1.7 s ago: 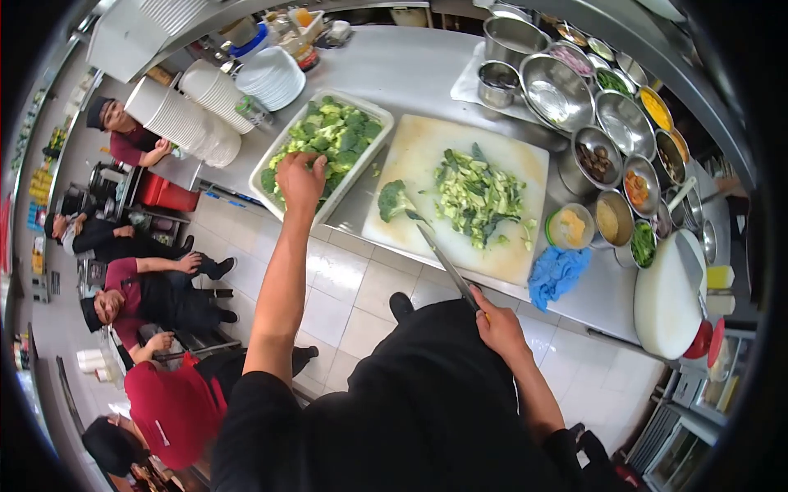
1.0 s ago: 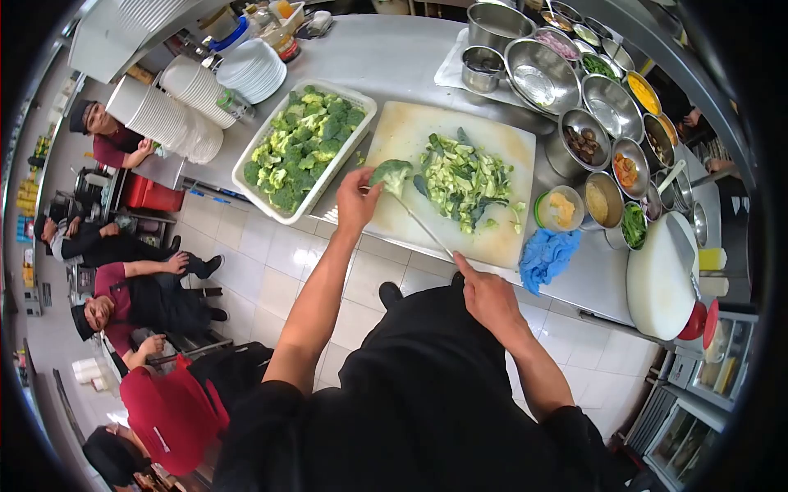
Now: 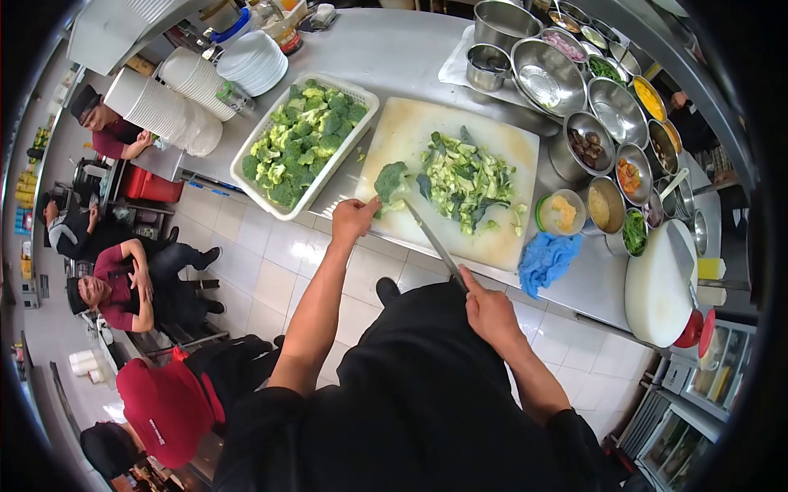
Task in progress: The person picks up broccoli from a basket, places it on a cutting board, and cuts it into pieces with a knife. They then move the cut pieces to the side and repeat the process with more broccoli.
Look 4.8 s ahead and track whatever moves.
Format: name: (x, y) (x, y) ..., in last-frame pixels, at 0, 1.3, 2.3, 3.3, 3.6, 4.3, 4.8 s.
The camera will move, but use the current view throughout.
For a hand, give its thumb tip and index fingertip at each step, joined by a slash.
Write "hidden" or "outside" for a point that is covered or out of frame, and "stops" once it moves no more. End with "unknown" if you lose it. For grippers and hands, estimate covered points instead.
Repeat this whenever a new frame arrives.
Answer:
kitchen knife: (437, 246) (441, 245) (428, 224) (434, 213) (429, 209) (429, 243) (424, 249)
large broccoli piece: (393, 182) (393, 182) (385, 160) (386, 161) (394, 166) (386, 178) (386, 178)
small broccoli floret: (383, 208) (266, 137) hidden hidden hidden hidden hidden
small broccoli floret: hidden hidden hidden hidden hidden (375, 202) (355, 203)
left hand: (380, 197)/(369, 214) (279, 129)/(265, 127) (387, 162)/(378, 148) (370, 168)/(374, 154) (375, 171)/(384, 157) (373, 200)/(366, 196) (360, 206)/(348, 186)
right hand: (470, 295)/(464, 262) (474, 298)/(470, 263) (459, 274)/(454, 241) (474, 253)/(459, 224) (477, 254)/(458, 222) (464, 286)/(456, 253) (462, 287)/(450, 259)

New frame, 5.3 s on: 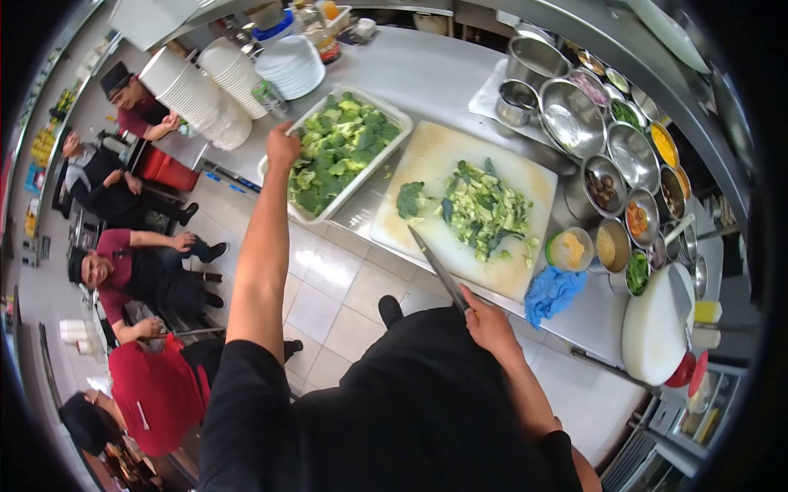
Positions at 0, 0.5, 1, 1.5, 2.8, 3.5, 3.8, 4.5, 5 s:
kitchen knife: (438, 268) (458, 252) (441, 239) (468, 263) (457, 266) (462, 257) (458, 261) (464, 274) (451, 261)
small broccoli floret: hidden hidden hidden (426, 231) (378, 165) hidden hidden hidden hidden
left hand: (295, 129)/(291, 120) (414, 207)/(415, 178) (419, 189)/(425, 177) (430, 236)/(423, 220) (376, 166)/(372, 150) (403, 205)/(401, 185) (400, 204)/(399, 177) (403, 221)/(395, 210) (403, 216)/(410, 195)
right hand: (472, 310)/(465, 282) (479, 307)/(478, 274) (462, 294)/(458, 258) (487, 312)/(488, 279) (484, 314)/(478, 285) (486, 311)/(486, 280) (481, 308)/(479, 276) (485, 322)/(484, 290) (478, 311)/(474, 278)

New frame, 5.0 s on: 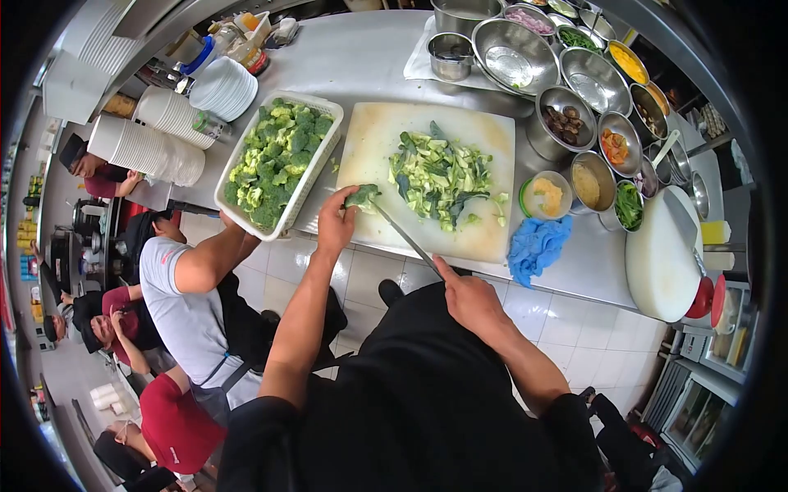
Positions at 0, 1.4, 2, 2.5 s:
large broccoli piece: (363, 197) (358, 207) (360, 205) (355, 230)
left hand: (355, 206)/(355, 184) (353, 214)/(347, 198) (353, 216)/(346, 201) (361, 228)/(345, 229)
right hand: (451, 287)/(438, 253) (449, 290)/(428, 255) (439, 273)/(420, 244) (445, 292)/(429, 260)

